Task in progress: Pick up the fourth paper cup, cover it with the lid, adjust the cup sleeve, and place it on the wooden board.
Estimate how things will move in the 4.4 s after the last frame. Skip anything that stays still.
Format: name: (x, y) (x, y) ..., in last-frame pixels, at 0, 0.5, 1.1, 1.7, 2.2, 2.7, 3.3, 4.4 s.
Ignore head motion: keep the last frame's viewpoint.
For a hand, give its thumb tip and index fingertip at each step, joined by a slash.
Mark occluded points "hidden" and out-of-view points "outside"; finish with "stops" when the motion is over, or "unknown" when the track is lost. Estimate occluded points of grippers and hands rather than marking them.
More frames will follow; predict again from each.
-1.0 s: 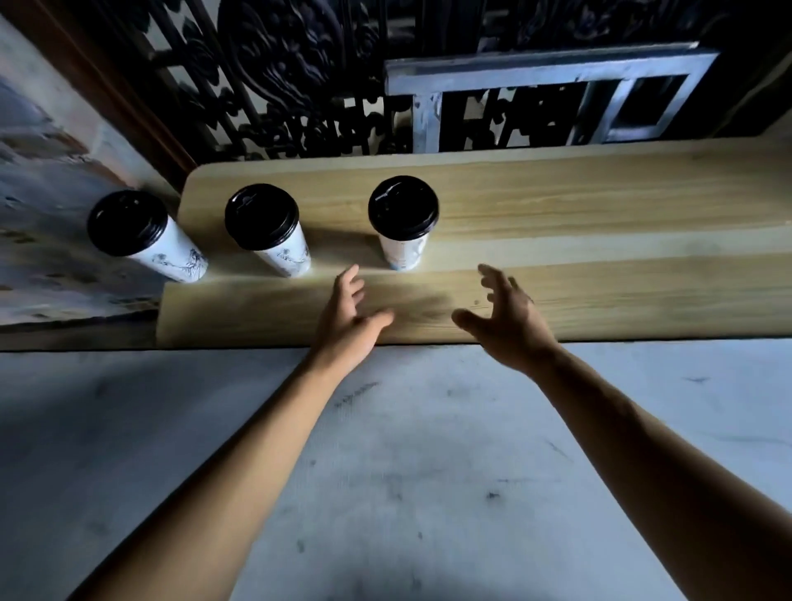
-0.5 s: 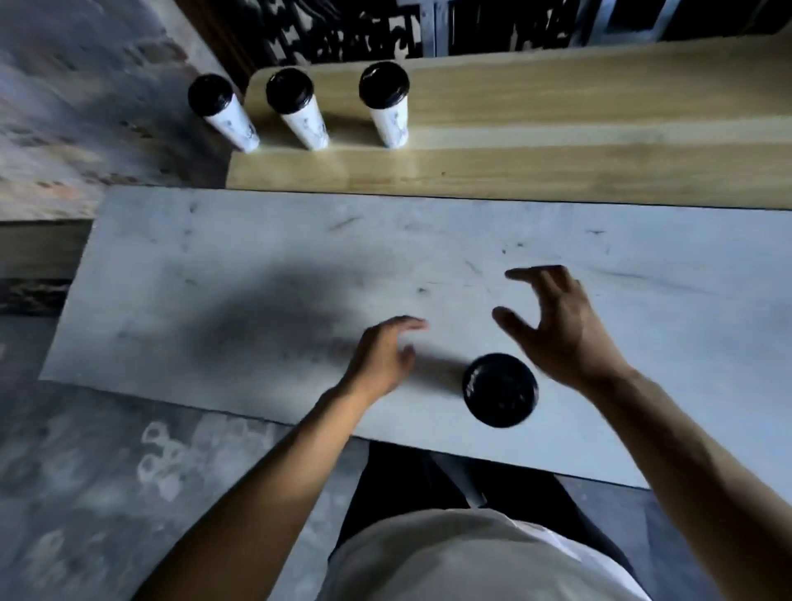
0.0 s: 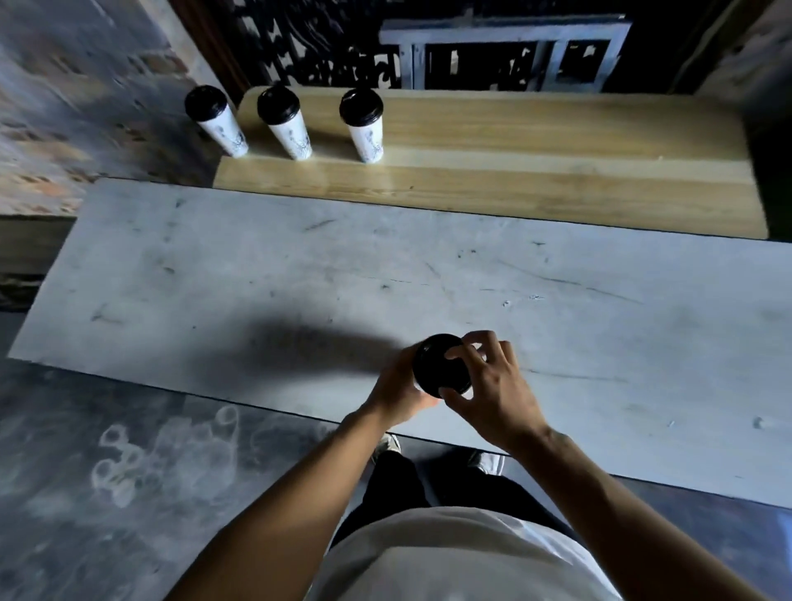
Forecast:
white paper cup with black lid: (442, 367) (436, 356) (435, 344) (437, 312) (453, 316) (453, 316) (447, 303) (446, 289)
left hand: (435, 400)/(441, 358) (422, 395)/(415, 339) (415, 376)/(405, 326) (450, 290)/(442, 311) (441, 283)/(459, 317) (430, 283)/(426, 275) (412, 286)/(414, 262) (412, 275)/(417, 261)
right hand: (448, 394)/(451, 357) (476, 325)/(463, 313) (467, 299)/(437, 289) (491, 279)/(455, 275) (486, 300)/(453, 286) (475, 298)/(459, 288) (481, 314)/(476, 266) (460, 303)/(461, 268)

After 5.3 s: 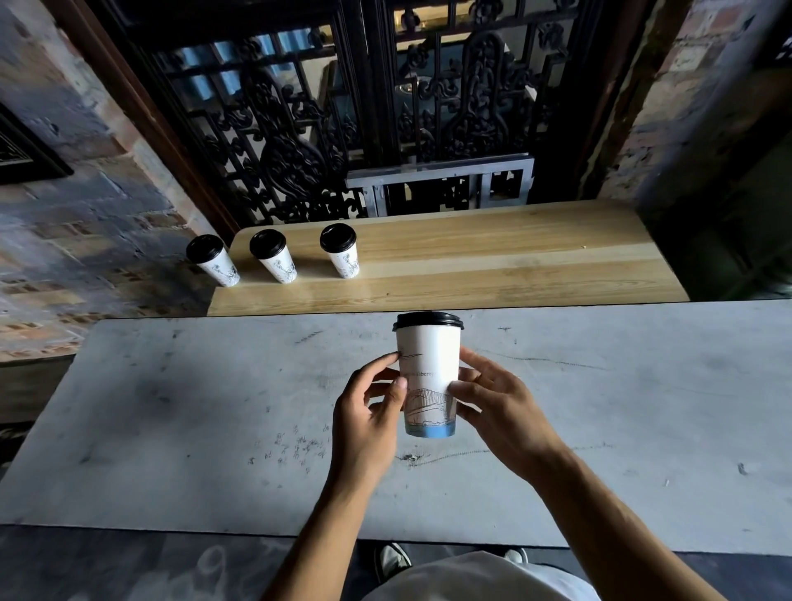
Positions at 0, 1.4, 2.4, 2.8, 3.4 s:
white paper cup with black lid: (429, 374) (438, 366) (420, 276) (413, 246) (412, 244)
left hand: (402, 377)/(397, 354) (432, 384)/(420, 354) (412, 307)/(406, 283) (405, 270)/(401, 247) (400, 284)/(388, 258)
right hand: (449, 388)/(443, 353) (454, 392)/(456, 361) (424, 296)/(430, 276) (414, 265)/(422, 244) (424, 280)/(434, 252)

